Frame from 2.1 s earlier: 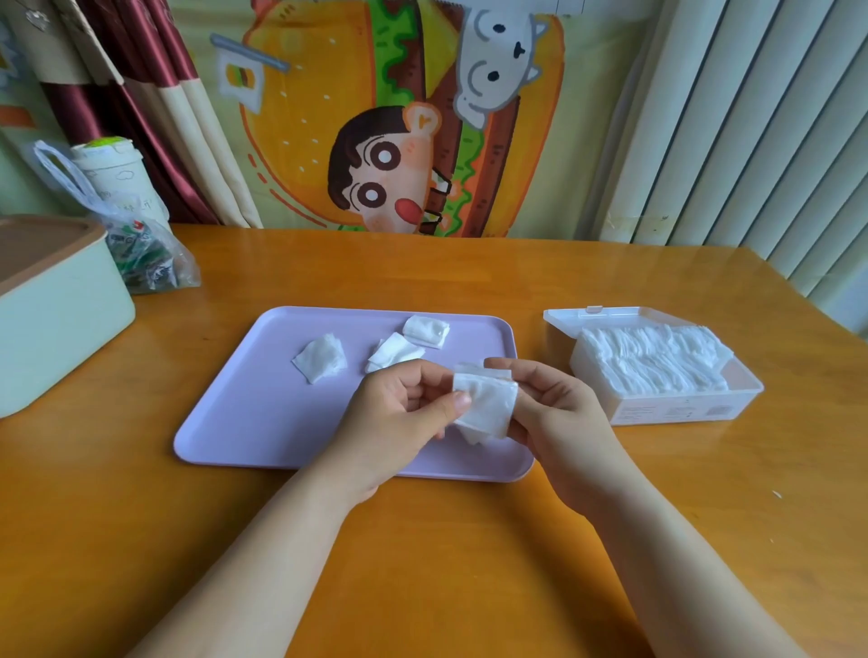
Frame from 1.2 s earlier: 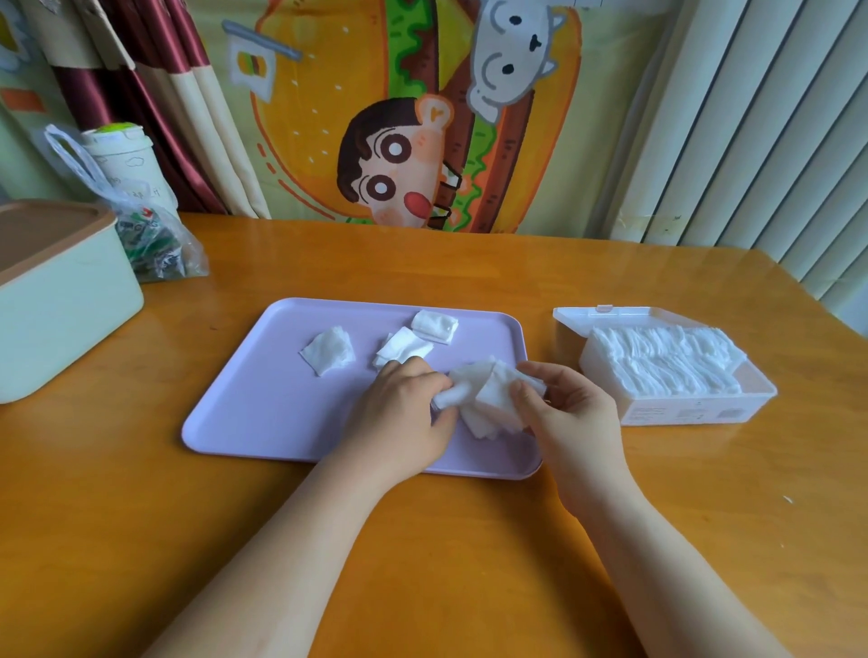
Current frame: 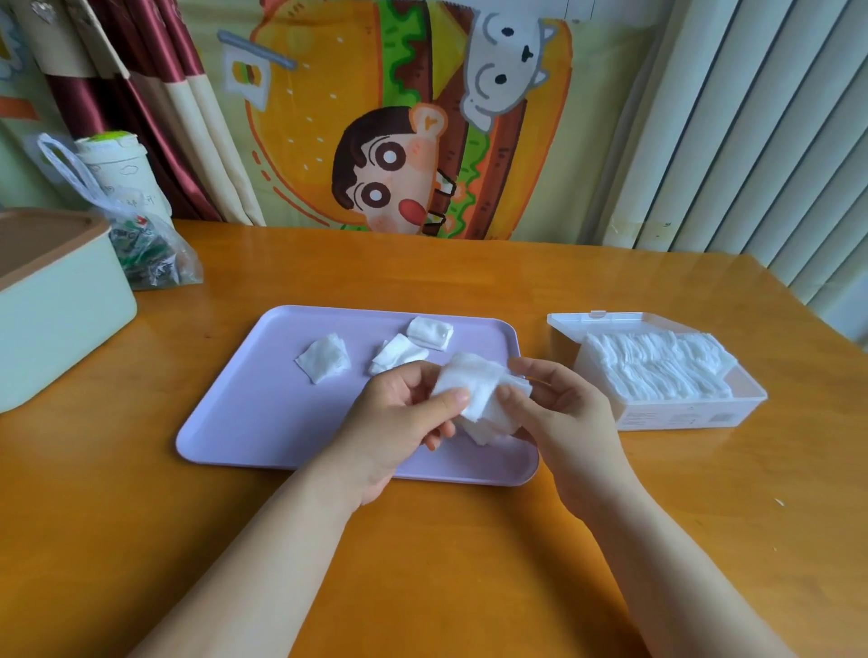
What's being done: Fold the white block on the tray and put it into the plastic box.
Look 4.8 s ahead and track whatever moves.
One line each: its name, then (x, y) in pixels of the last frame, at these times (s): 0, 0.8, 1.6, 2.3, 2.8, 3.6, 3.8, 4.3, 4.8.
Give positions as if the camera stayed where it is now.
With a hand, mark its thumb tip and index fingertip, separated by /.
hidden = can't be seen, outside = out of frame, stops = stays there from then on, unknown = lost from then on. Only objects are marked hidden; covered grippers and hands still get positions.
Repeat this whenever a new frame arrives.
white cotton pad stack: (481, 391) (474, 410) (475, 413) (539, 354) (756, 342) (724, 363) (711, 355) hidden hidden
left hand: (460, 395)/(464, 395) (466, 405)/(461, 408) (469, 405)/(468, 395) (526, 338)/(515, 340) (704, 357)/(708, 342) (718, 391)/(708, 385) (710, 394)/(719, 386) (684, 392)/(705, 392) (448, 400)/(458, 391)
right hand: (504, 391)/(510, 366) (502, 398)/(486, 381) (500, 395)/(479, 385) (544, 343)/(538, 368) (763, 342)/(764, 352) (753, 376)/(748, 374) (746, 375)/(754, 373) (727, 372)/(752, 391) (520, 391)/(510, 399)

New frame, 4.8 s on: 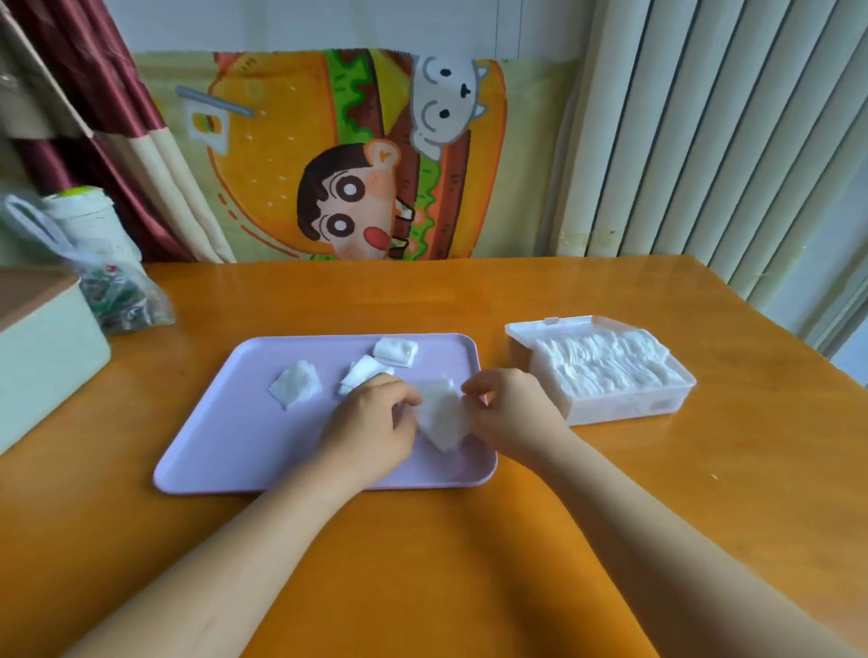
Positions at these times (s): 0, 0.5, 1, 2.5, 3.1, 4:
white cotton pad stack: (396, 351) (396, 351) (387, 351) (421, 426) (430, 422) (479, 391)
left hand: (409, 412)/(419, 403) (390, 400)/(386, 414) (370, 378)/(371, 375) (408, 413)/(420, 417) (416, 419)/(415, 410) (419, 427)/(411, 399)
right hand: (474, 397)/(466, 406) (429, 385)/(430, 376) (393, 346)/(400, 339) (440, 412)/(437, 406) (450, 409)/(432, 406) (495, 388)/(495, 388)

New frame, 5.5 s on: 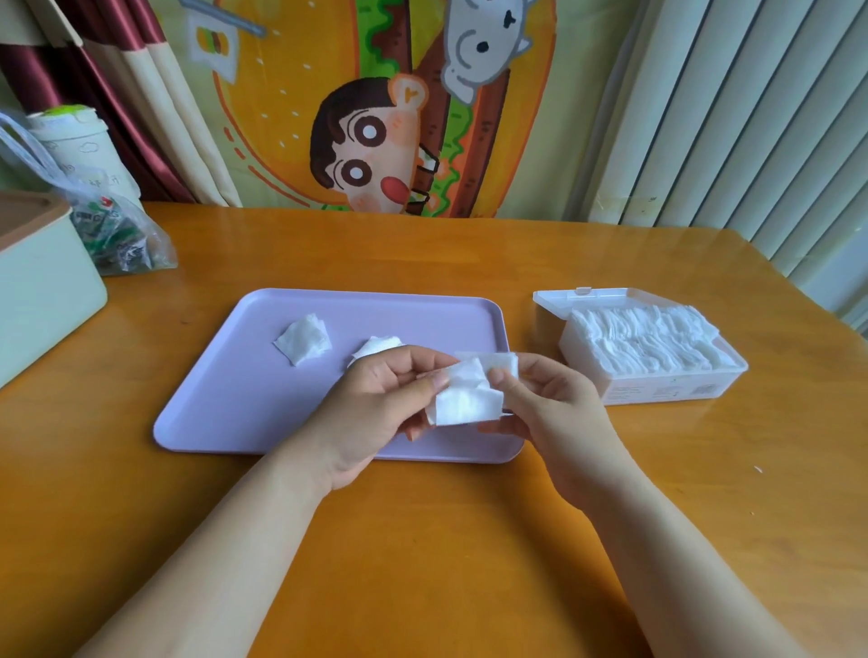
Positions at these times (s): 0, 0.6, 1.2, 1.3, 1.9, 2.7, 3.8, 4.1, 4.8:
white cotton pad stack: (477, 384) (472, 403) (479, 402) (479, 397) (484, 372) (480, 370) (492, 369) (496, 371) (457, 393)
left hand: (441, 377)/(454, 374) (451, 388)/(444, 376) (464, 399)/(464, 386) (464, 394)/(462, 392) (458, 396)/(456, 375) (431, 372)/(442, 365) (429, 376)/(440, 362) (403, 351)/(408, 341) (449, 389)/(445, 354)
right hand: (496, 373)/(484, 369) (492, 378)/(454, 393) (483, 378)/(456, 386) (487, 376)/(457, 383) (506, 364)/(479, 367) (506, 358)/(478, 365) (514, 349)/(488, 361) (517, 356)/(499, 360) (491, 367)/(456, 385)

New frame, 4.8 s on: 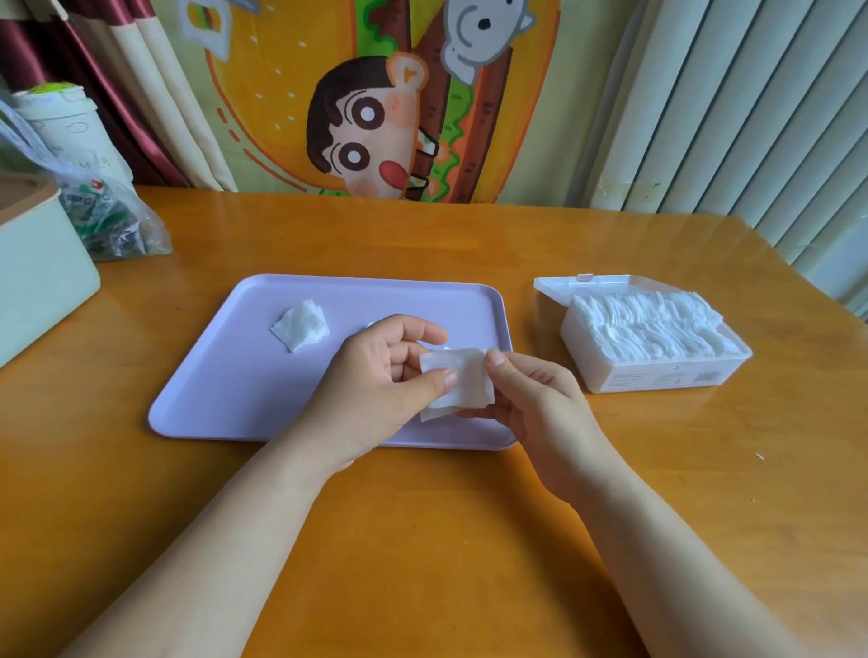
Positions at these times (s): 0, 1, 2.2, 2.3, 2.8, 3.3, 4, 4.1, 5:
white cotton pad stack: (457, 379) (504, 352) (524, 349) (525, 351) (532, 354) (540, 346) (494, 351) (492, 352) (528, 351)
left hand: (448, 374)/(444, 339) (420, 343)/(419, 319) (446, 373)/(448, 357) (458, 380)/(451, 364) (487, 386)/(471, 393) (449, 334)/(434, 376) (466, 347)/(466, 345) (468, 346)/(466, 345) (448, 368)/(463, 371)
right hand: (491, 352)/(456, 370) (518, 344)/(505, 348) (533, 345)/(525, 351) (535, 347)/(525, 351) (541, 350)/(532, 358) (549, 342)/(536, 342) (525, 345)/(480, 344) (525, 348)/(480, 347) (537, 351)/(524, 352)

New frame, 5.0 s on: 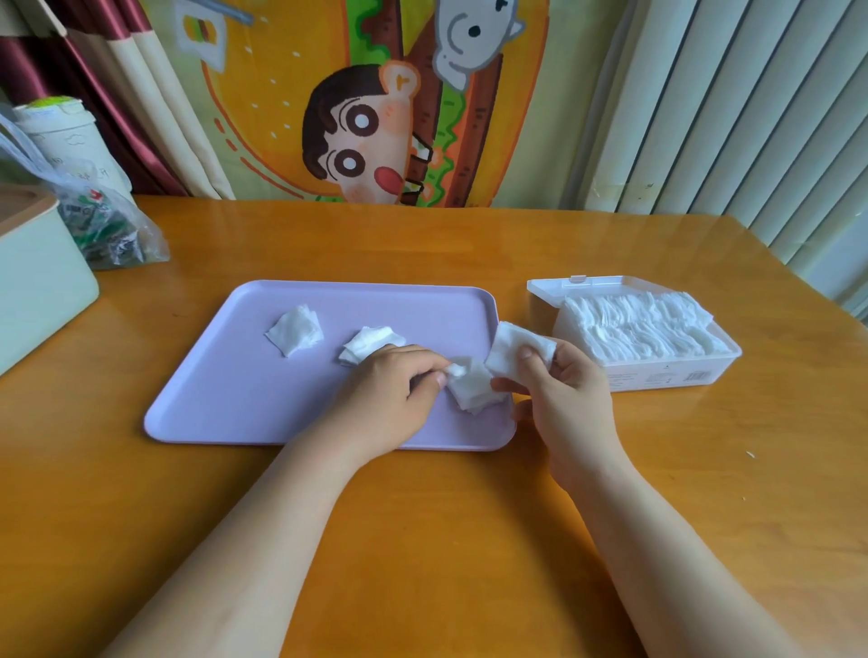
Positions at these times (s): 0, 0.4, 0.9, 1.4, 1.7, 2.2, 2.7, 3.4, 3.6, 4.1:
white cotton pad stack: (518, 353) (508, 350) (488, 354) (484, 355) (513, 350) (491, 352) (496, 354) (514, 358) stops
loose white cotton pads: (473, 387) (473, 387) (473, 387) (473, 387) (473, 387) (473, 387) (473, 387) (480, 385) (474, 379) (460, 342)
left hand: (439, 371)/(454, 373) (411, 332)/(425, 339) (461, 350)/(475, 347) (464, 358)/(456, 351) (435, 392)/(445, 384) (467, 356)/(472, 347) (485, 356)/(475, 351) (457, 388)/(459, 386) (451, 377)/(449, 390) (463, 355)/(459, 341)
right hand: (526, 353)/(514, 354) (515, 348)/(504, 351) (506, 349)/(478, 348) (482, 359)/(474, 356) (521, 351)/(513, 356) (511, 346)/(482, 355) (505, 337)/(484, 356) (521, 347)/(518, 333) stops

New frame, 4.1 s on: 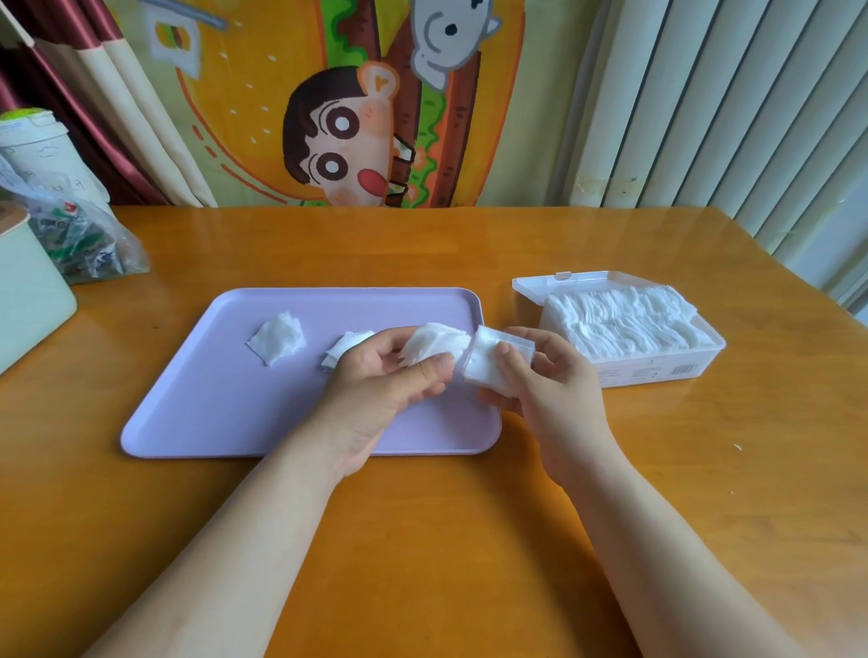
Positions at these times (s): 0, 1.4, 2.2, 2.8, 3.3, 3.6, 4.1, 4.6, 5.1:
white cotton pad stack: (496, 360) (481, 366) (658, 297) (761, 297) (712, 309) (694, 312) hidden hidden hidden
left hand: (444, 357)/(440, 343) (464, 364)/(448, 332) (633, 289)/(635, 268) (713, 334)/(720, 332) (702, 347)/(690, 356) (684, 346)/(681, 354) (665, 352)/(671, 347) (667, 351)/(674, 344) (530, 347)/(542, 353)
right hand: (504, 349)/(504, 336) (490, 359)/(477, 332) (666, 285)/(649, 307) (756, 307)/(750, 323) (705, 319)/(714, 321) (692, 337)/(718, 335) (654, 326)/(679, 332) (694, 338)/(712, 335) (548, 306)/(542, 322)

